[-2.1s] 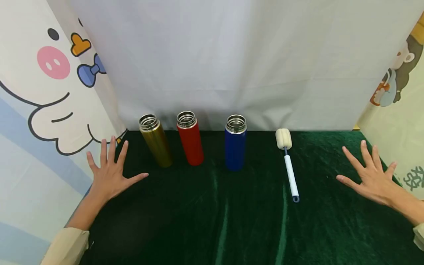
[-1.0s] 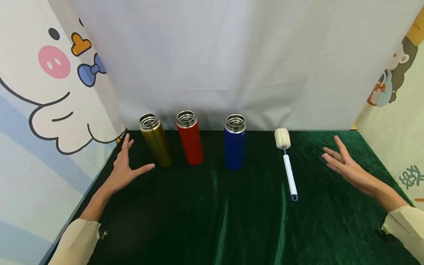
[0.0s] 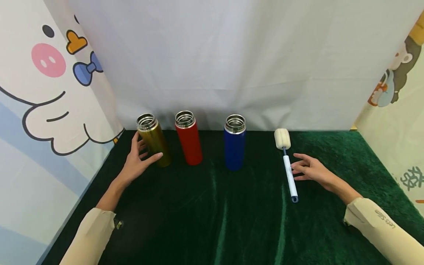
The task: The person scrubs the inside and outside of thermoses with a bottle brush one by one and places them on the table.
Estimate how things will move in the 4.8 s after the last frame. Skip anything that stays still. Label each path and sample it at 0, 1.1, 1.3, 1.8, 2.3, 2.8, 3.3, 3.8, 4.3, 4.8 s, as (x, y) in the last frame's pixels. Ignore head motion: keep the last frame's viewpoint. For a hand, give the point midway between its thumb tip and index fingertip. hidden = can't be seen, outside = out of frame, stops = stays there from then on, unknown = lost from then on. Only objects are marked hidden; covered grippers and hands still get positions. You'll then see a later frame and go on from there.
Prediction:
gold thermos: (154, 142) (154, 142) (155, 142) (155, 142) (155, 142) (154, 142) (167, 150) (200, 161) (227, 165) (231, 166)
sponge bottle brush with light blue handle: (287, 163) (288, 162) (290, 157) (302, 147) (303, 141) (309, 142) (333, 136) (337, 135) (330, 127) (319, 114)
right hand: (286, 158) (280, 163) (283, 160) (290, 148) (292, 145) (297, 143) (323, 130) (334, 132) (334, 123) (328, 109)

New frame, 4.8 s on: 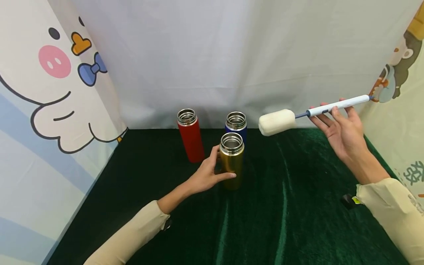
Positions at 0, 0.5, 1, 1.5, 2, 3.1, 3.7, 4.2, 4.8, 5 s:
sponge bottle brush with light blue handle: (318, 110) (289, 104) (273, 97) (250, 98) (232, 126) (242, 128) (236, 139) stops
right hand: (327, 106) (305, 89) (286, 71) (248, 76) (226, 110) (243, 108) (234, 126) (235, 125) (236, 128) (234, 132)

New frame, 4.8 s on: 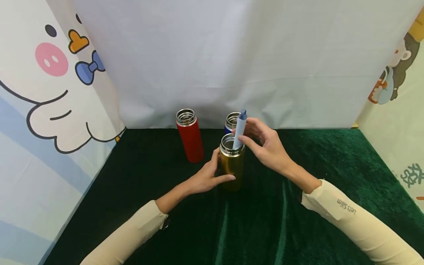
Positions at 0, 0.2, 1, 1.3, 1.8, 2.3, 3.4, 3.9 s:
sponge bottle brush with light blue handle: (237, 141) (236, 144) (242, 128) (241, 124) (233, 142) (254, 137) (276, 135) (269, 140)
left hand: (226, 158) (226, 158) (226, 158) (226, 158) (227, 159) (224, 164) (221, 168) (221, 167)
right hand: (236, 129) (233, 134) (243, 107) (242, 98) (230, 130) (266, 114) (298, 114) (290, 125)

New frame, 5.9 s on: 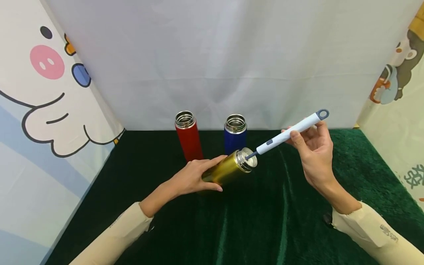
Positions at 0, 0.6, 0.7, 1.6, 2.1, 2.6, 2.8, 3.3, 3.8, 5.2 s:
gold thermos: (227, 169) (230, 171) (228, 169) (227, 169) (227, 168) (225, 169) (226, 169) (224, 169) (214, 164) (229, 173)
sponge bottle brush with light blue handle: (267, 146) (271, 148) (279, 142) (276, 146) (269, 148) (250, 161) (250, 158) (280, 144) hidden (301, 133)
left hand: (221, 171) (222, 172) (221, 171) (220, 171) (219, 170) (219, 171) (218, 170) (218, 171) (208, 166) (221, 173)
right hand: (286, 129) (293, 125) (302, 121) (300, 129) (290, 131) (254, 154) (260, 145) (303, 123) unknown

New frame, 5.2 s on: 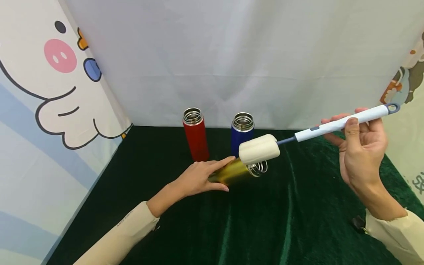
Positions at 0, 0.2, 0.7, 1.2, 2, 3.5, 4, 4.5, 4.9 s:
gold thermos: (235, 172) (234, 171) (233, 165) (236, 173) (219, 161) (225, 176) (230, 184) (225, 170) (227, 177)
sponge bottle brush with light blue handle: (311, 132) (317, 128) (320, 144) (314, 132) (310, 138) (271, 166) (275, 153) (278, 180) (275, 166)
left hand: (227, 171) (226, 172) (224, 168) (227, 173) (214, 160) (220, 170) (225, 175) (219, 165) (222, 171)
right hand: (343, 115) (347, 114) (341, 121) (344, 118) (337, 129) (287, 156) (293, 151) (288, 163) (288, 153)

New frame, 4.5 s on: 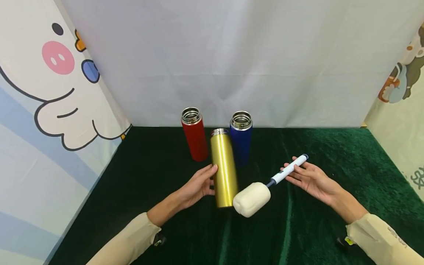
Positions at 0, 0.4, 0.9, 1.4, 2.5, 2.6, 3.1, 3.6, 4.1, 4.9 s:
gold thermos: (224, 169) (226, 175) (225, 170) (222, 171) (221, 174) (220, 174) (227, 183) (225, 180) (226, 187) (224, 183)
sponge bottle brush with light blue handle: (277, 178) (273, 164) (274, 166) (275, 180) (277, 178) (278, 181) (272, 152) (277, 177) (275, 164) (279, 180)
left hand: (218, 164) (221, 170) (219, 167) (217, 166) (216, 168) (216, 167) (221, 174) (217, 170) (218, 173) (217, 167)
right hand: (287, 161) (287, 151) (288, 155) (282, 158) (287, 161) (286, 161) (292, 148) (288, 160) (287, 150) (286, 156)

